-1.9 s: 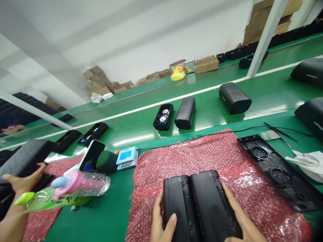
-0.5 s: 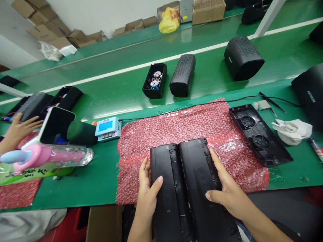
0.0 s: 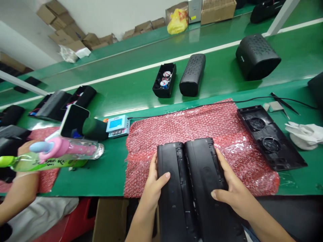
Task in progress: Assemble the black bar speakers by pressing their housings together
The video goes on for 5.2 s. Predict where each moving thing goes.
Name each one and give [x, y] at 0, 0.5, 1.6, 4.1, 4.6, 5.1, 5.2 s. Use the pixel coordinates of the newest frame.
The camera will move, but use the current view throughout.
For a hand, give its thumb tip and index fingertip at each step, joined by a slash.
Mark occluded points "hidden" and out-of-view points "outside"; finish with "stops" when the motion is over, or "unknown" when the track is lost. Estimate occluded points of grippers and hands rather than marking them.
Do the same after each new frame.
black bar speaker: [176, 192] [176, 193] [176, 194] hidden hidden [171, 169] [171, 173]
black bar speaker: [211, 190] [209, 187] [238, 184] [250, 61] stops
black speaker housing with drivers: [165, 79] [165, 79] [165, 79] [176, 70] [177, 72] [192, 72] [199, 81]
left hand: [167, 170]/[157, 152] [172, 172]/[157, 149] [172, 187]/[155, 162] unknown
right hand: [213, 187]/[217, 150] [208, 210]/[197, 182] [245, 193]/[250, 162] [177, 84]/[181, 84] [179, 85]/[183, 82] [194, 83]/[199, 84] [199, 91]/[205, 90]

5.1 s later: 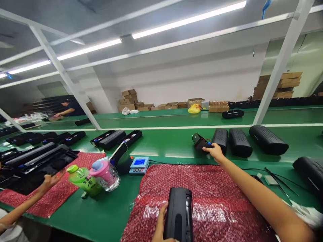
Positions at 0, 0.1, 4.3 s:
black bar speaker: [179, 217] [179, 223] [183, 139]
black speaker housing with drivers: [202, 143] [204, 149] [229, 200]
left hand: [176, 239]/[167, 203] [175, 241]/[167, 204] [222, 170]/[220, 165]
right hand: [204, 147]/[208, 148] [207, 153]/[212, 153] [268, 230]/[271, 214]

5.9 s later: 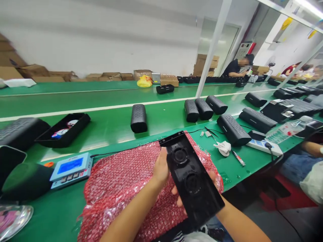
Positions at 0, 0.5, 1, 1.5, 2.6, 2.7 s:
black speaker housing with drivers: hidden [180, 171] [179, 178] [177, 179] [187, 171] [191, 166]
black speaker grille cover: [191, 178] [191, 161] [180, 163] [180, 164] [192, 161] [195, 157]
left hand: [163, 148]/[175, 145] [168, 164]/[164, 140] [169, 166]/[167, 142] [170, 165]/[168, 144] [167, 156]/[164, 142] [167, 155]/[164, 142]
right hand: [213, 165]/[182, 185] [191, 173]/[194, 151] [178, 174]/[182, 156] [178, 174]/[182, 157] [191, 156]/[192, 147] [195, 151]/[196, 145]

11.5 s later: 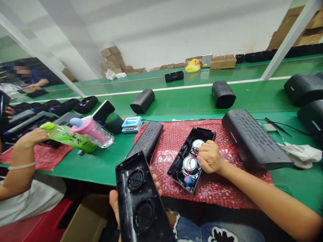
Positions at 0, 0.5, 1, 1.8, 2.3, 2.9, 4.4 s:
black speaker housing with drivers: [192, 159] [195, 163] [195, 161] [195, 173] stops
black speaker grille cover: [143, 200] [153, 196] [165, 167] [198, 159] stops
left hand: [113, 191]/[148, 169] [122, 181]/[159, 167] [177, 164]/[168, 139] [216, 156]/[200, 130] stops
right hand: [198, 157]/[205, 162] [196, 163]/[207, 166] [204, 155]/[199, 149] [228, 126]/[212, 134] [224, 125]/[215, 135] [224, 124]/[215, 134] [222, 125]/[214, 135]

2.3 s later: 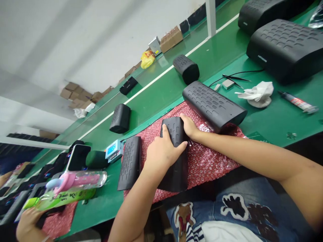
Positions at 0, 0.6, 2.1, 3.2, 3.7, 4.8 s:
black speaker housing with drivers: [210, 114] [210, 114] [210, 114] [210, 114] [210, 114] [196, 127]
black speaker grille cover: [214, 104] [214, 104] [214, 104] [214, 104] [214, 104] [201, 115]
black speaker housing with drivers: [178, 167] [178, 166] [178, 166] [180, 165] [181, 166] [155, 158]
black speaker grille cover: [173, 155] [173, 154] [172, 154] [172, 154] [173, 156] [143, 160]
left hand: [186, 141]/[163, 125] [186, 142]/[163, 126] [185, 143]/[162, 127] [180, 137]/[164, 124] [184, 139]/[172, 117] [157, 151]/[143, 134]
right hand: [180, 110]/[180, 122] [179, 110]/[180, 122] [178, 111]/[180, 123] [177, 112]/[178, 121] [179, 113]/[177, 122] [189, 109]/[196, 105]

